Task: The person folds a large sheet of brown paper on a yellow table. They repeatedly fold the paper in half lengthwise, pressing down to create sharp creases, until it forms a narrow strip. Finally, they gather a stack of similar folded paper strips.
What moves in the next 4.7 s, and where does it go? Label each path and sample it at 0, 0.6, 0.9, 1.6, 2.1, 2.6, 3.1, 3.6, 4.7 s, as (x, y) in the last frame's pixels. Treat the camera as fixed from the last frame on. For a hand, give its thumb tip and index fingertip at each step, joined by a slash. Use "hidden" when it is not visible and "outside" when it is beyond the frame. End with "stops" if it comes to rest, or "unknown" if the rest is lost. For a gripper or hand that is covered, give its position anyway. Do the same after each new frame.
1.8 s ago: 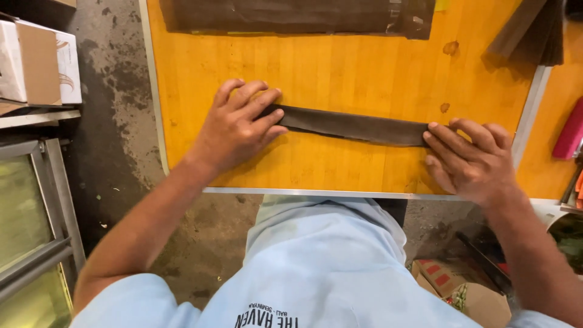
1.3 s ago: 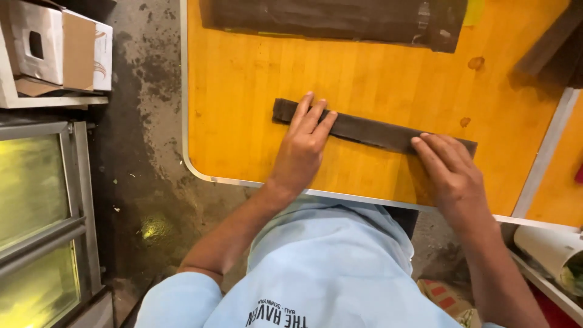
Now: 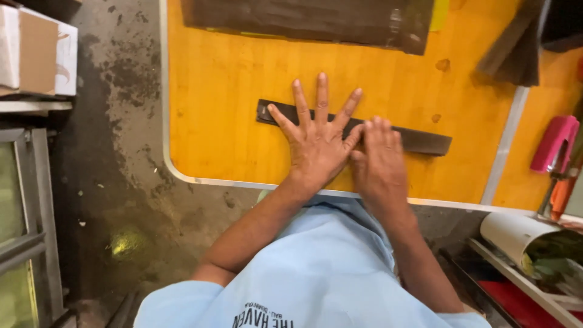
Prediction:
left hand: (364, 127)/(360, 89) (314, 113)/(315, 79) (282, 101)/(279, 66) (393, 185)/(381, 123) (345, 165)/(342, 119) (341, 161)/(343, 120) (341, 158)/(341, 118) (295, 144)/(285, 102) (394, 180)/(386, 125)
right hand: (354, 153)/(366, 124) (364, 161)/(372, 129) (360, 160)/(369, 130) (365, 160)/(375, 130) (396, 164)/(419, 133) (356, 166)/(368, 134) (376, 151)/(390, 119) (380, 154)/(395, 124) (381, 153)/(398, 124)

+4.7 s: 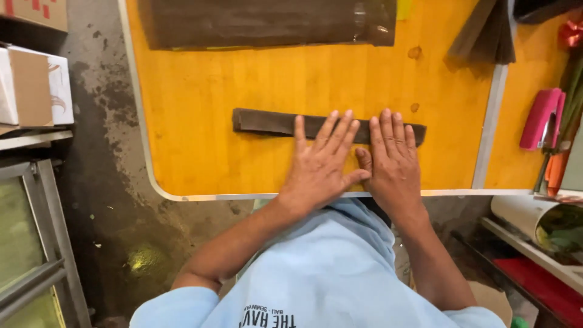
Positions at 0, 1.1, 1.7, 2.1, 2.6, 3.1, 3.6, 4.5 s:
pleated brown paper strip: (329, 128) (327, 130) (324, 129) (325, 130) (328, 133) (331, 139) (332, 139) (346, 122)
left hand: (372, 176)/(358, 122) (308, 156)/(303, 115) (264, 147)/(243, 105) (288, 119)/(279, 89) (316, 133)/(313, 122) (318, 139)/(315, 126) (318, 140)/(316, 131) (335, 126)/(330, 122)
right hand: (358, 150)/(372, 118) (305, 149)/(310, 113) (363, 148)/(376, 115) (363, 139)/(376, 113) (364, 138)/(375, 116) (364, 139)/(373, 118) (364, 139)/(373, 119) (391, 138)/(417, 113)

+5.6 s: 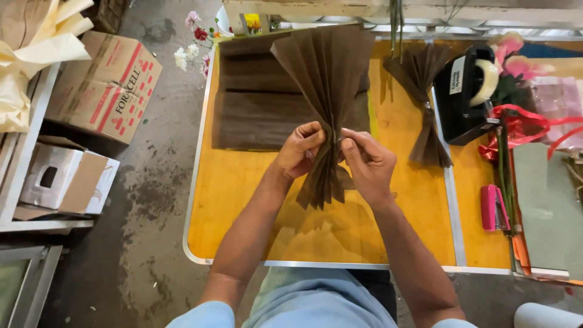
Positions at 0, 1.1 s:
pleated brown paper strip: (330, 114) (343, 116)
left hand: (331, 136)/(326, 132) (340, 135)/(340, 130)

